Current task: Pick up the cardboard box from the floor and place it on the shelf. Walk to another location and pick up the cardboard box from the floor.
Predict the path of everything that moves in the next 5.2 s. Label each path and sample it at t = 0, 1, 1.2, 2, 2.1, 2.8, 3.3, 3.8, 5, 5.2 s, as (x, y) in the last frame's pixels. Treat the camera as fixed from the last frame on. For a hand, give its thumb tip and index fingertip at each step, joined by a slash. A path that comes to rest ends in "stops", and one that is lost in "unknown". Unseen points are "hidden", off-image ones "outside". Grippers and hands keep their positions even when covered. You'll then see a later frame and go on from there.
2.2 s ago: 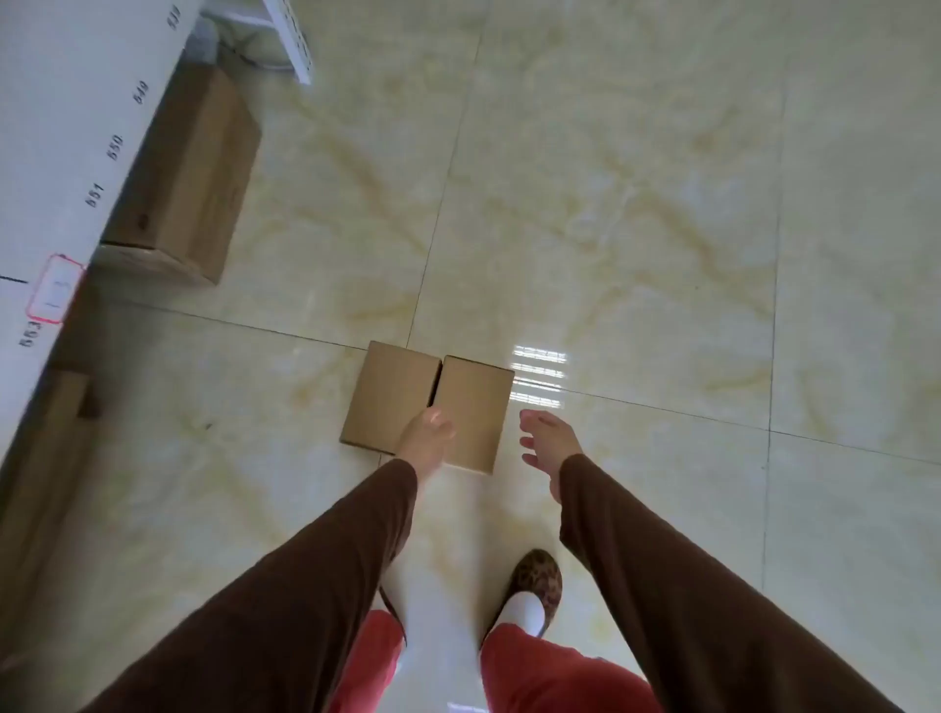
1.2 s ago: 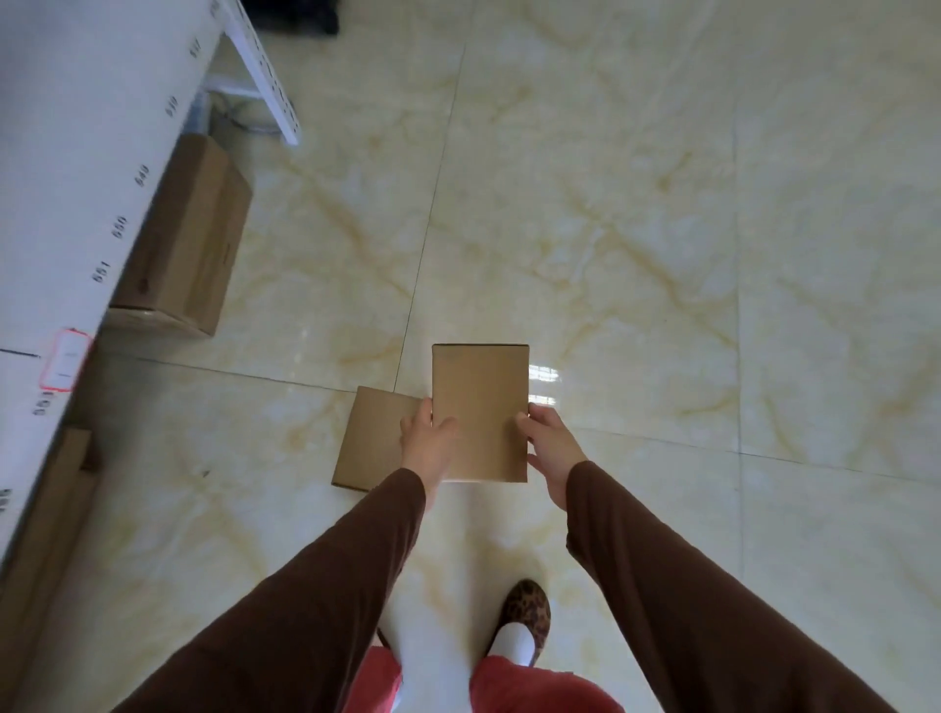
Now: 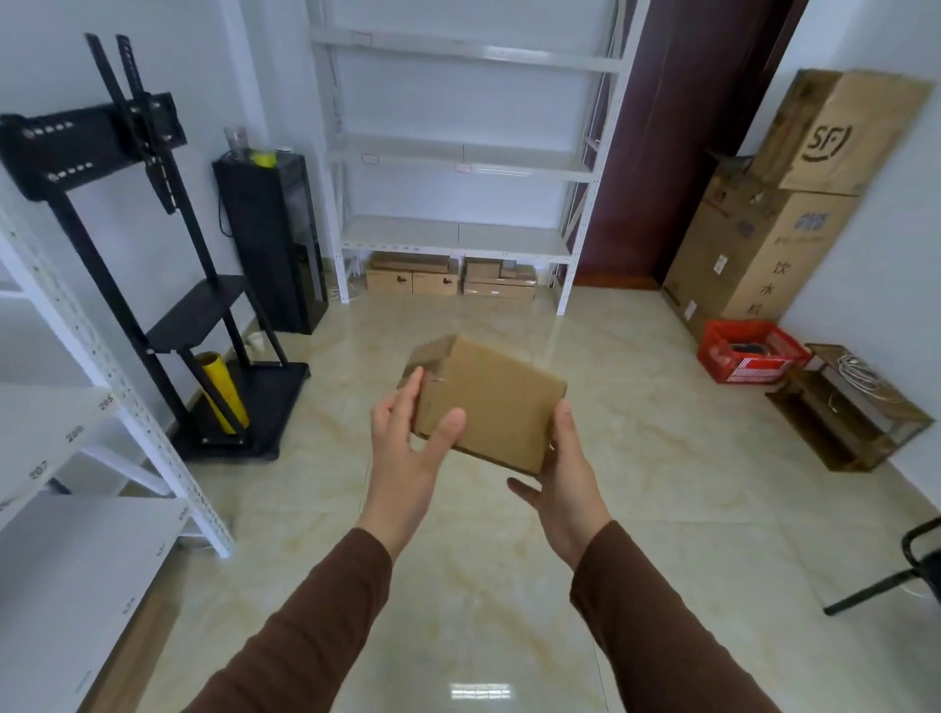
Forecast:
small brown cardboard box with shipping label: (485, 403) (455, 189) (435, 166) (403, 97) (394, 87) (369, 2) (367, 7) (369, 16) hidden hidden
left hand: (458, 409)/(423, 366) (437, 199)/(433, 203) (421, 179)/(414, 177) (392, 109)/(387, 104) (384, 99)/(378, 94) (360, 13)/(355, 6) (358, 4)/(356, 2) (360, 9)/(358, 9) (291, 82)/(288, 78) (299, 106)/(293, 105)
right hand: (561, 399)/(525, 399) (494, 188)/(477, 195) (456, 172)/(454, 181) (415, 106)/(419, 106) (406, 95)/(410, 96) (377, 18)/(387, 7) (377, 8)/(378, 3) (378, 13)/(384, 11) (302, 82)/(293, 81) (304, 102)/(294, 104)

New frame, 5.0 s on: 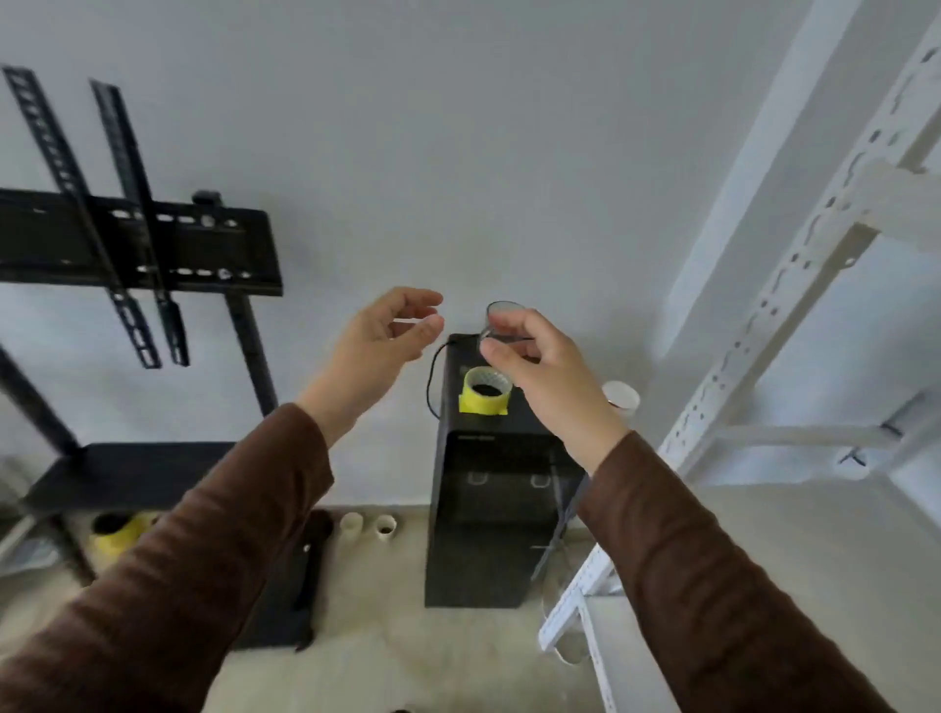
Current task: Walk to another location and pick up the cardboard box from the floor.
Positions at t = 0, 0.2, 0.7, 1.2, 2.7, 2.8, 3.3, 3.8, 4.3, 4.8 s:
left hand: (436, 319)/(443, 303) (246, 407)/(255, 387) outside unknown
right hand: (483, 338)/(485, 315) (315, 403)/(319, 382) outside unknown

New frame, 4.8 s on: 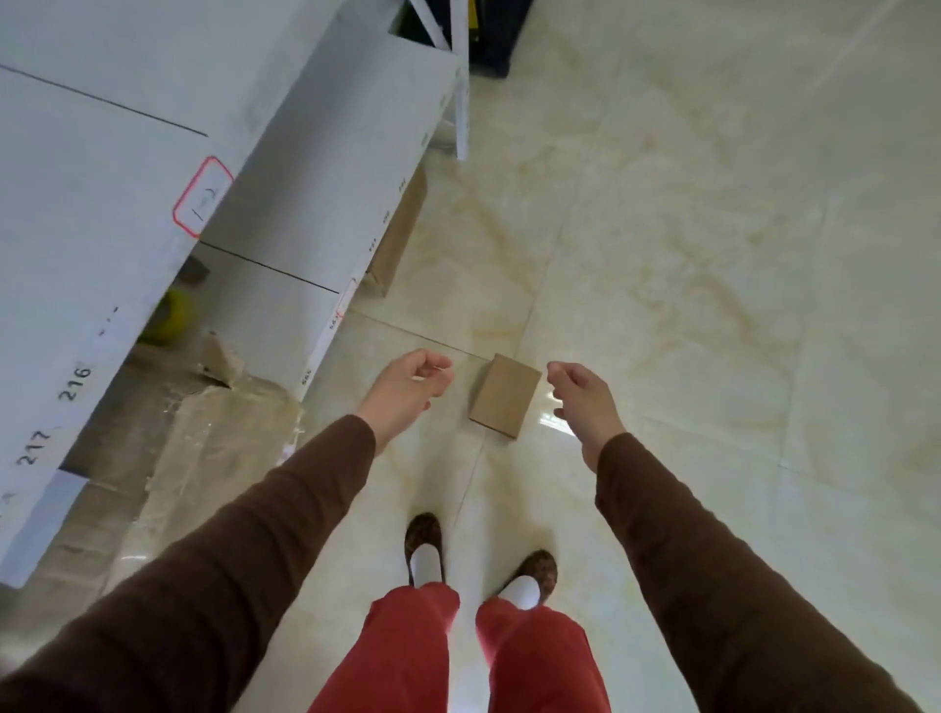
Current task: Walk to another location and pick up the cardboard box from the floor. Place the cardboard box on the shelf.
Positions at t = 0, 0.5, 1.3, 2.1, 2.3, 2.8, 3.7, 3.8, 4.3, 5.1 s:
small brown cardboard box with shipping label: (504, 395) (504, 395) (521, 367) outside outside outside outside outside outside outside
left hand: (447, 373)/(451, 369) (485, 394)/(485, 392) (497, 376)/(495, 359) outside outside outside outside outside outside outside
right hand: (554, 367)/(544, 369) (539, 401)/(538, 403) (542, 383)/(546, 375) outside unknown

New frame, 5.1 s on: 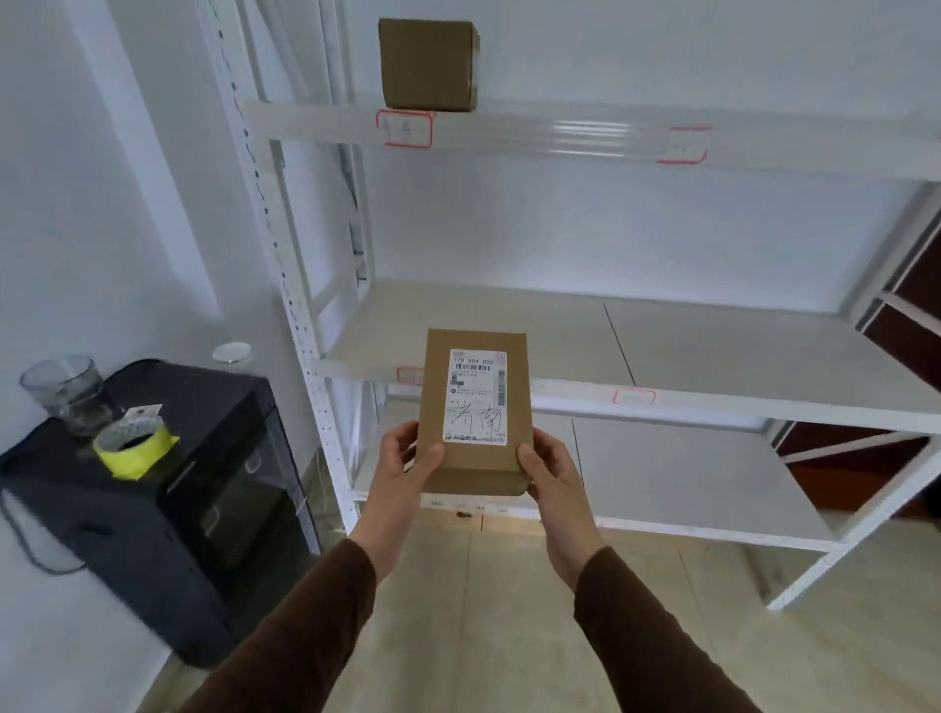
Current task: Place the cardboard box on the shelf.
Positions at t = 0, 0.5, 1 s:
small brown cardboard box with shipping label: (475, 410) (455, 321) (437, 299)
left hand: (438, 441)/(424, 423) (431, 334)/(426, 327) (416, 303)/(419, 297)
right hand: (523, 445)/(522, 429) (486, 332)/(479, 327) (462, 308)/(463, 309)

